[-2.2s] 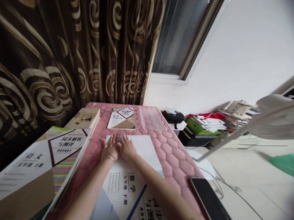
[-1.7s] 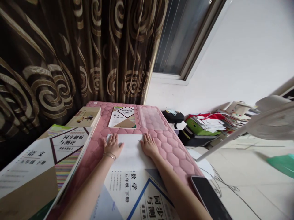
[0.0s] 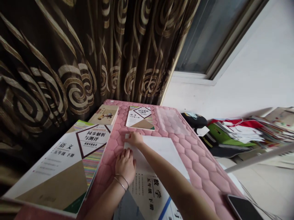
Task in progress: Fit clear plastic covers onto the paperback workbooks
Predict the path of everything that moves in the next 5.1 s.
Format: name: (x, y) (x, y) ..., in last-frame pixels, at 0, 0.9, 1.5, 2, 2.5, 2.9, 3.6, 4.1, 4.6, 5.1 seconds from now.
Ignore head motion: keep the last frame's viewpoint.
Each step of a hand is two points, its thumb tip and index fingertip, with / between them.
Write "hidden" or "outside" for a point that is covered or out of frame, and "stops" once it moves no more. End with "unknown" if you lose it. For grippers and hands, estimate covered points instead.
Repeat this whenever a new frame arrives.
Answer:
clear plastic book cover: (152, 153) (151, 152) (150, 153) (146, 152) (144, 150) (144, 151) (145, 151) (146, 151) stops
left hand: (133, 159)/(133, 151) (133, 159)/(132, 151) (133, 157)/(132, 151) (179, 163)/(173, 152) unknown
right hand: (124, 140)/(129, 138) (124, 133)/(128, 133) (167, 158)/(166, 150) (174, 148)/(175, 149) (170, 139)/(174, 140) (170, 140)/(175, 141) (170, 142)/(174, 143) (169, 148)/(166, 142) (163, 146)/(160, 139) (158, 143)/(161, 137)

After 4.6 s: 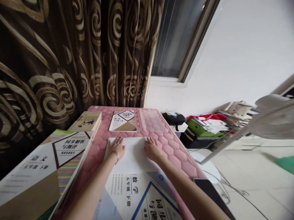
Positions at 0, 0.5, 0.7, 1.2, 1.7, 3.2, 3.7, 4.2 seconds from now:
blue and white math workbook: (132, 178) (132, 179) (131, 181) (134, 184) (131, 182) (133, 182) (146, 177) (133, 161)
clear plastic book cover: (131, 153) (130, 153) (130, 155) (130, 156) (132, 155) (132, 157) (136, 164) (129, 162)
left hand: (123, 146)/(123, 139) (123, 145)/(121, 138) (115, 144)/(112, 138) (135, 148)/(134, 139) (121, 145)/(120, 139) (127, 140)/(128, 137) (122, 137)/(119, 135) (97, 152)/(95, 158)
right hand: (143, 146)/(141, 140) (139, 144)/(143, 138) (143, 145)/(145, 139) (142, 145)/(146, 139) (122, 144)/(124, 137) unknown

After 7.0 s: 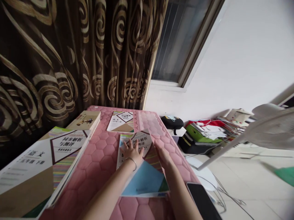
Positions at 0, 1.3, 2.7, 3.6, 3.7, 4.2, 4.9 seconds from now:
blue and white math workbook: (142, 165) (133, 165) (134, 167) (133, 167) (133, 167) (133, 166) (129, 164)
clear plastic book cover: (142, 165) (133, 165) (134, 167) (133, 167) (133, 167) (133, 166) (129, 164)
left hand: (143, 148)/(137, 140) (115, 148)/(115, 142) (137, 159)/(135, 147) (140, 144)/(137, 136) (135, 143)/(131, 136) (133, 151)/(132, 144) (122, 176)/(121, 161)
right hand: (152, 142)/(148, 143) (147, 150)/(145, 146) (146, 151)/(145, 146) (146, 151)/(145, 147) (146, 151)/(145, 147) (145, 151)/(145, 147) (134, 159)/(133, 150)

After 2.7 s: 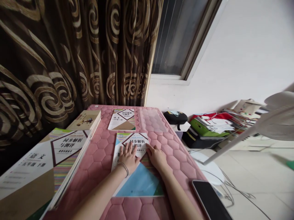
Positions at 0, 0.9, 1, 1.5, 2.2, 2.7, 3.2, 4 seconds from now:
blue and white math workbook: (136, 165) (135, 165) (135, 165) (135, 164) (131, 163) (130, 162) (131, 163) (133, 163)
clear plastic book cover: (136, 165) (135, 165) (135, 165) (135, 164) (131, 163) (130, 162) (131, 163) (133, 163)
left hand: (138, 157)/(136, 145) (141, 141)/(138, 134) (136, 141)/(132, 133) (134, 149)/(133, 142) (124, 176)/(123, 160) (125, 174)/(123, 160) (127, 144)/(125, 136) (131, 157)/(128, 146)
right hand: (148, 148)/(146, 144) (147, 149)/(147, 144) (147, 149)/(147, 144) (147, 149)/(147, 145) (135, 158)/(135, 148) (140, 173)/(144, 158) (139, 174)/(143, 159) (134, 139)/(137, 133)

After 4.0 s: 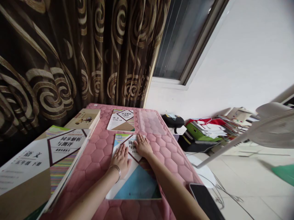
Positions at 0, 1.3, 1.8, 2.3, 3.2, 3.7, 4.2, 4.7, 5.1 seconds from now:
blue and white math workbook: (132, 165) (133, 165) (143, 131) (129, 158) (128, 164) (128, 164) (126, 163) (129, 164) (130, 164)
clear plastic book cover: (132, 165) (133, 166) (142, 133) (128, 160) (128, 167) (128, 166) (126, 162) (125, 159) (126, 124)
left hand: (130, 159)/(128, 147) (122, 158)/(123, 147) (104, 148)/(105, 142) (101, 146)/(103, 143) (103, 150)/(106, 146) (103, 150)/(106, 146) (102, 148)/(107, 146) (98, 144)/(101, 143) (108, 151)/(108, 146)
right hand: (134, 140)/(137, 135) (146, 156)/(144, 161) (148, 127)/(150, 128) (139, 172)/(133, 168) (143, 190)/(137, 183) (145, 187)/(139, 184) (143, 178)/(142, 181) (142, 167)/(146, 172) (143, 115)/(141, 116)

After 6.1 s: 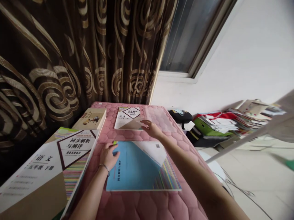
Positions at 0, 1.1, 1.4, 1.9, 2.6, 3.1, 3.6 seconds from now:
blue and white math workbook: (142, 164) (142, 164) (141, 165) (142, 165) (139, 165) (144, 180) (144, 184)
clear plastic book cover: (136, 130) (145, 139) stops
left hand: (117, 152)/(118, 145) (133, 194)/(137, 170) (134, 189)/(135, 171) (134, 177)/(135, 171) (143, 188)/(145, 177) outside/(147, 212) (140, 195)/(148, 183)
right hand: (142, 127)/(140, 122) (158, 194)/(147, 169) (157, 193)/(147, 171) (154, 180)/(150, 181) (151, 170)/(150, 170) (148, 141)/(145, 140) (147, 148)/(143, 146)

